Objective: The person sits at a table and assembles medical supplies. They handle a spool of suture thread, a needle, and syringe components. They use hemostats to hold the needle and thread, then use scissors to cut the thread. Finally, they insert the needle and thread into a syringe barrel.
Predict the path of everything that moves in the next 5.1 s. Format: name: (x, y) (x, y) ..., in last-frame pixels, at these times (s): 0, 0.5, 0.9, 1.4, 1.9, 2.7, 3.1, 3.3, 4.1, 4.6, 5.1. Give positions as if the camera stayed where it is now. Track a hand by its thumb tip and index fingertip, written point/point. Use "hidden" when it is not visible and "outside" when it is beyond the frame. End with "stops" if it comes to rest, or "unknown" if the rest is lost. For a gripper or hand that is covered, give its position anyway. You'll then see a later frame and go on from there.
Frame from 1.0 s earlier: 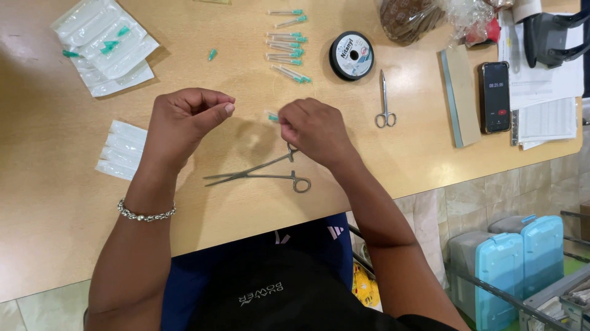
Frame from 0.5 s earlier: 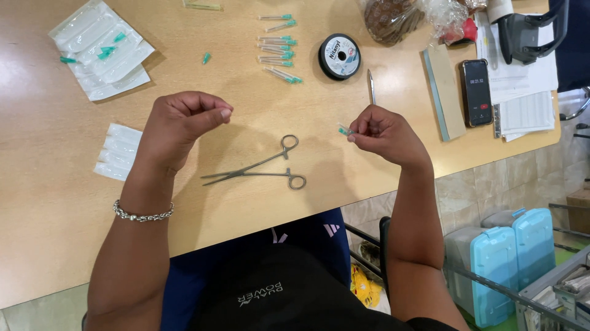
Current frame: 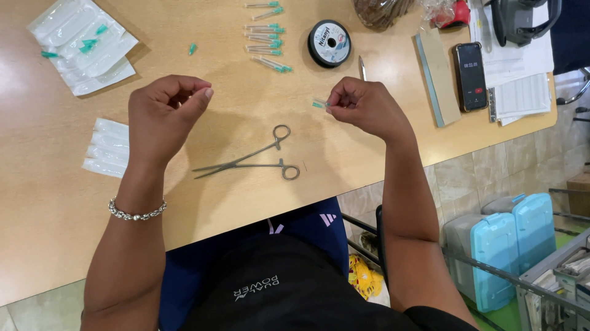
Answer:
capped needle with green hub: (320, 104) (329, 115) (355, 108) (390, 76) (404, 56) (366, 77) stops
clear needle cap: hidden (186, 93) (186, 93) (186, 93) (186, 93) (186, 93) (186, 93) (186, 93) (186, 93) (186, 93) (199, 84)
left hand: (213, 93)/(207, 88) (316, 129)/(325, 94) (315, 117)/(313, 117) (267, 82)/(270, 81) (238, 56)/(238, 47) (215, 99)/(208, 62) (239, 119)/(236, 93) (242, 121)/(240, 98) (235, 119)/(237, 110) (140, 76)/(137, 61) (193, 88)/(194, 84)
right hand: (332, 113)/(333, 105) (342, 126)/(349, 116) (368, 120)/(378, 113) (399, 88)/(412, 83) (412, 65)/(416, 62) (310, 169)/(315, 165) (311, 163)/(314, 156) (317, 158)/(320, 148) (394, 73)/(396, 72) (384, 85)/(389, 87) (241, 100)/(244, 96)

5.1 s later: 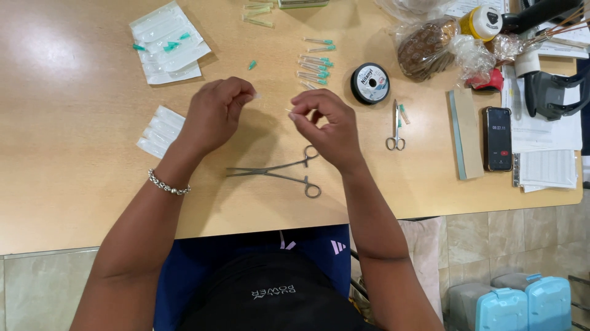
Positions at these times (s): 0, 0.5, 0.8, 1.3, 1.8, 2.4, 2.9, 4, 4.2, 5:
clear needle cap: (255, 95) (253, 102) (250, 98) (219, 71) (227, 80) (235, 83) (282, 115) (446, 103) stops
green needle hub: (252, 64) (252, 64) (252, 64) (246, 69) (236, 77) (241, 79) (292, 111) (452, 91) stops
left hand: (250, 96)/(252, 93) (248, 99)/(251, 100) (245, 96)/(250, 98) (216, 80)/(224, 76) (224, 82)/(233, 79) (235, 89)/(243, 84) (265, 117)/(262, 98) (242, 91)/(244, 82) (257, 101)/(254, 78) (238, 87)/(245, 81)
right hand: (291, 114)/(295, 111) (264, 109)/(267, 107) (260, 103)/(259, 94) (257, 65)/(255, 64) (244, 74)/(241, 71) (250, 83)/(251, 75) (278, 114)/(281, 105) (317, 95)/(316, 87) (311, 96)/(308, 90) (318, 67)/(324, 73)

